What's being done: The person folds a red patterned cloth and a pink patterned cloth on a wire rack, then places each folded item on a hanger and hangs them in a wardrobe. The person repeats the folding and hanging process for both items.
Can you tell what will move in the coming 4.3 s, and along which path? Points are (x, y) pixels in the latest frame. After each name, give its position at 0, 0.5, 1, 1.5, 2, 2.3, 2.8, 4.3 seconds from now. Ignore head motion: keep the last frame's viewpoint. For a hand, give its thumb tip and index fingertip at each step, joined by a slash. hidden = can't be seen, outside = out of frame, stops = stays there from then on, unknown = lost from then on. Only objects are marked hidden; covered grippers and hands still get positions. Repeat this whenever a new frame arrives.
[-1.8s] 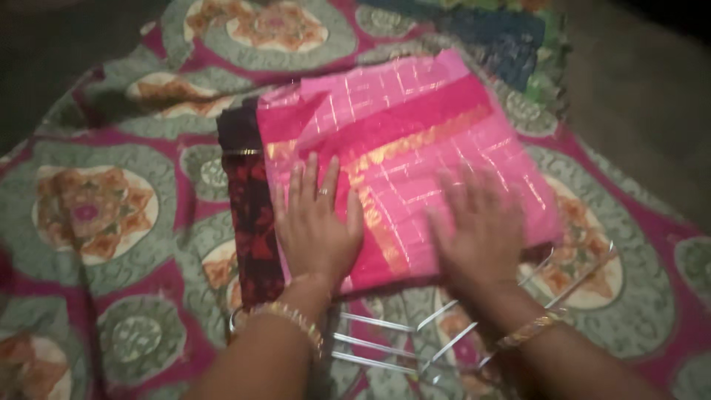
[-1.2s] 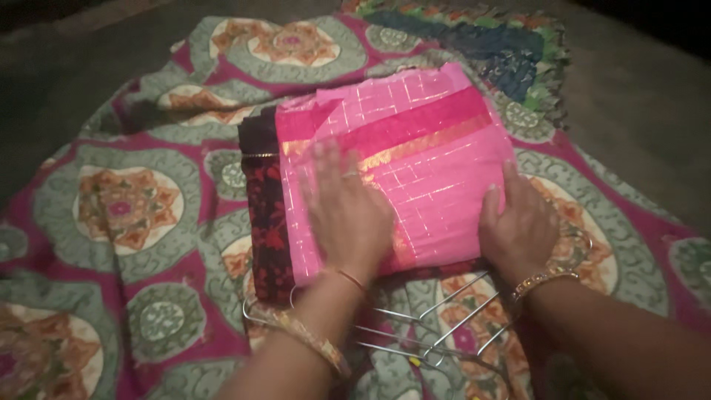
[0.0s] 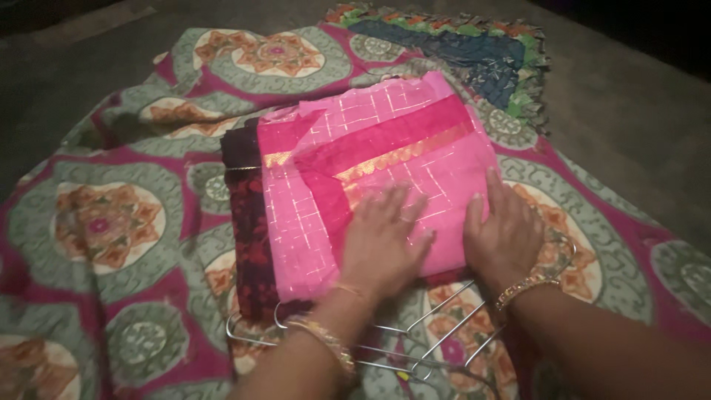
left hand: (432, 232)/(421, 193) (367, 212)/(355, 174) (371, 221)/(355, 181) (372, 221)/(357, 181) (371, 226)/(358, 186) (374, 226)/(362, 187) (371, 225)/(359, 184) (373, 213)/(358, 175)
right hand: (475, 198)/(494, 167) (470, 202)/(488, 173) (470, 201)/(493, 171) (399, 215)/(416, 176) (422, 198)/(436, 160) (396, 174)/(409, 138) (407, 150)/(427, 116) (485, 196)/(498, 173)

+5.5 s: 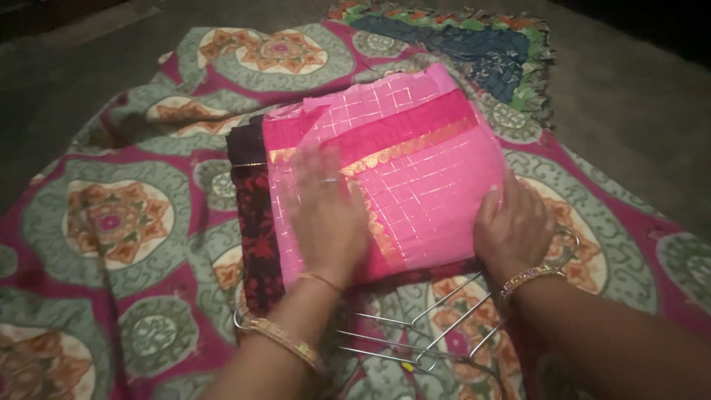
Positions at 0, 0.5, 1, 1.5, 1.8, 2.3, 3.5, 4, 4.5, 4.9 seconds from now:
metal hanger with yellow tip: (453, 313) (453, 313) (453, 313) (453, 313) (453, 313) (453, 313) (453, 313) (453, 313) (427, 299) (409, 290)
left hand: (359, 186)/(337, 153) (446, 177)/(435, 141) (331, 128)/(301, 103) (498, 174)/(491, 146) (424, 103)/(411, 77) (284, 129)/(273, 117) (289, 209)/(269, 164) (317, 255)/(311, 209) (301, 218)/(287, 195) (368, 312)/(360, 300)
right hand: (492, 189)/(508, 167) (488, 188)/(502, 164) (493, 187)/(504, 164) (486, 188)/(501, 166) (484, 188)/(497, 162) (486, 188)/(502, 163) (491, 201)/(502, 180) (444, 240)/(454, 196) (494, 232)/(504, 217) (489, 240)/(497, 220)

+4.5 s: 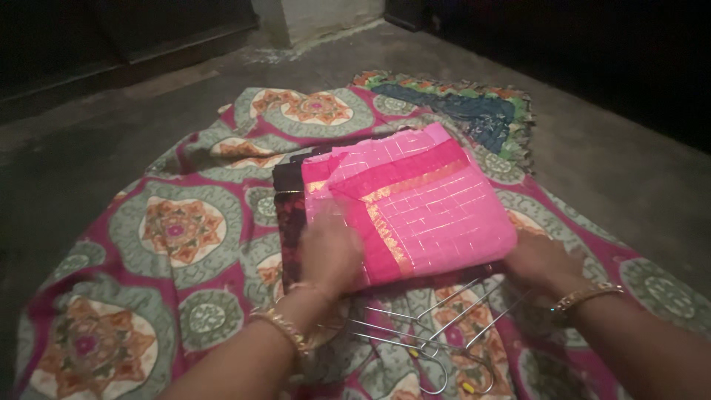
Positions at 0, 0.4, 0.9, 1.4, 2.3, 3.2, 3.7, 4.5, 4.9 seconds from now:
pink checked cloth with gold border: (407, 207) (407, 207) (407, 207) (407, 207) (412, 202) (557, 123) (428, 82) (455, 104) (464, 136)
metal hanger with yellow tip: (450, 309) (435, 294) (426, 317) (423, 300) (435, 191) outside hidden hidden hidden
left hand: (349, 232)/(337, 214) (402, 311)/(394, 304) (384, 316)/(381, 315) (395, 287)/(397, 287) (395, 211)/(378, 245) outside outside outside outside
right hand: (506, 254)/(514, 243) (502, 261)/(509, 245) (490, 255)/(488, 243) (496, 261)/(501, 246) (503, 186)/(495, 165) outside outside (604, 1)/outside outside

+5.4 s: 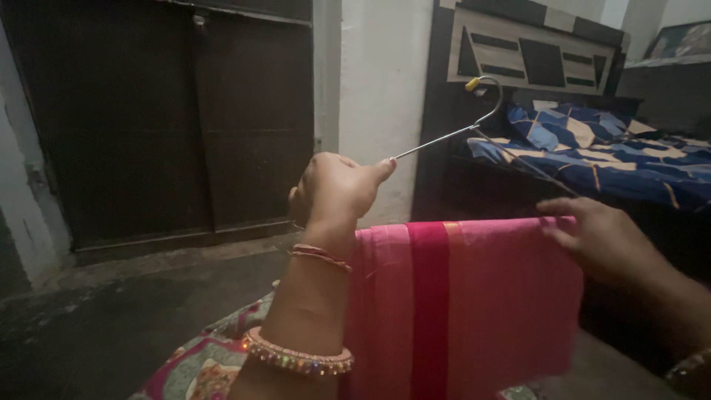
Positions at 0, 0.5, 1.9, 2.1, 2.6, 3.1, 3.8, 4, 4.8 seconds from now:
pink checked cloth with gold border: (455, 309) (491, 285) (482, 292) (472, 292) (482, 281) (477, 280) (462, 285) (463, 288) (441, 280)
metal hanger with yellow tip: (472, 170) (493, 156) (495, 155) (489, 162) (486, 156) (486, 159) (471, 163) (474, 164) (448, 162)
left hand: (394, 162)/(370, 189) (413, 164)/(387, 186) (392, 173)/(382, 189) (390, 173)/(382, 184) (386, 175)/(381, 184) (390, 177)/(386, 189) (378, 181)/(368, 195) (379, 182)/(369, 195) (376, 170)/(360, 187)
right hand: (543, 234)/(543, 209) (444, 243)/(415, 230) (556, 227)/(589, 233) (554, 226)/(587, 230) (410, 293)/(420, 242) (486, 213)/(513, 182) (466, 206)/(485, 178) (450, 225)/(470, 202) (489, 221)/(487, 194)

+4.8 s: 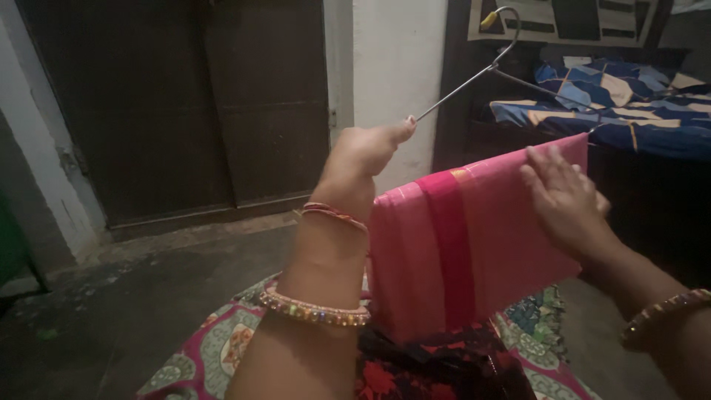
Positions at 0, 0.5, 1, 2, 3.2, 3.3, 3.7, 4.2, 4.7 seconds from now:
pink checked cloth with gold border: (475, 239) (487, 262) (508, 283) (441, 185) outside outside outside hidden hidden
metal hanger with yellow tip: (492, 111) (496, 110) (513, 131) (429, 28) outside hidden hidden hidden hidden
left hand: (414, 120)/(395, 141) (418, 118)/(424, 144) (528, 161)/(527, 183) (427, 138)/(394, 148) outside unknown
right hand: (531, 176)/(530, 149) (531, 124)/(514, 149) (518, 153)/(511, 160) (480, 21)/(469, 39) unknown

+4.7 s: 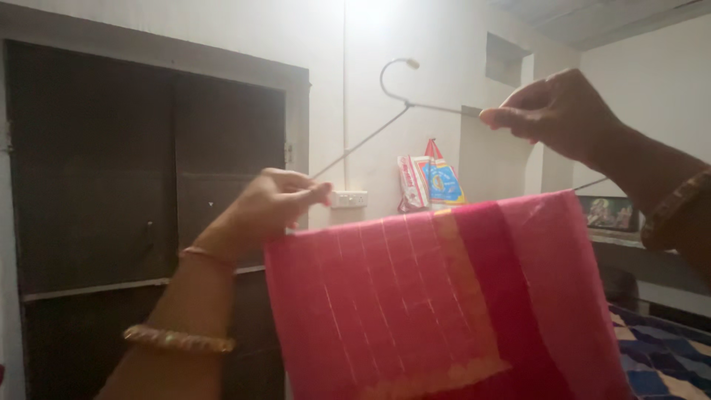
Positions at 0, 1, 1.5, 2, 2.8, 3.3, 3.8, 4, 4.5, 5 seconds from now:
pink checked cloth with gold border: (442, 311) (480, 258) (506, 205) (601, 184) hidden hidden hidden hidden hidden hidden
metal hanger with yellow tip: (417, 153) (495, 59) outside outside hidden hidden hidden hidden hidden hidden
left hand: (322, 188)/(323, 205) (378, 94)/(369, 112) outside/(379, 7) outside unknown
right hand: (491, 118)/(503, 124) (581, 31)/outside (675, 190)/(688, 160) outside unknown

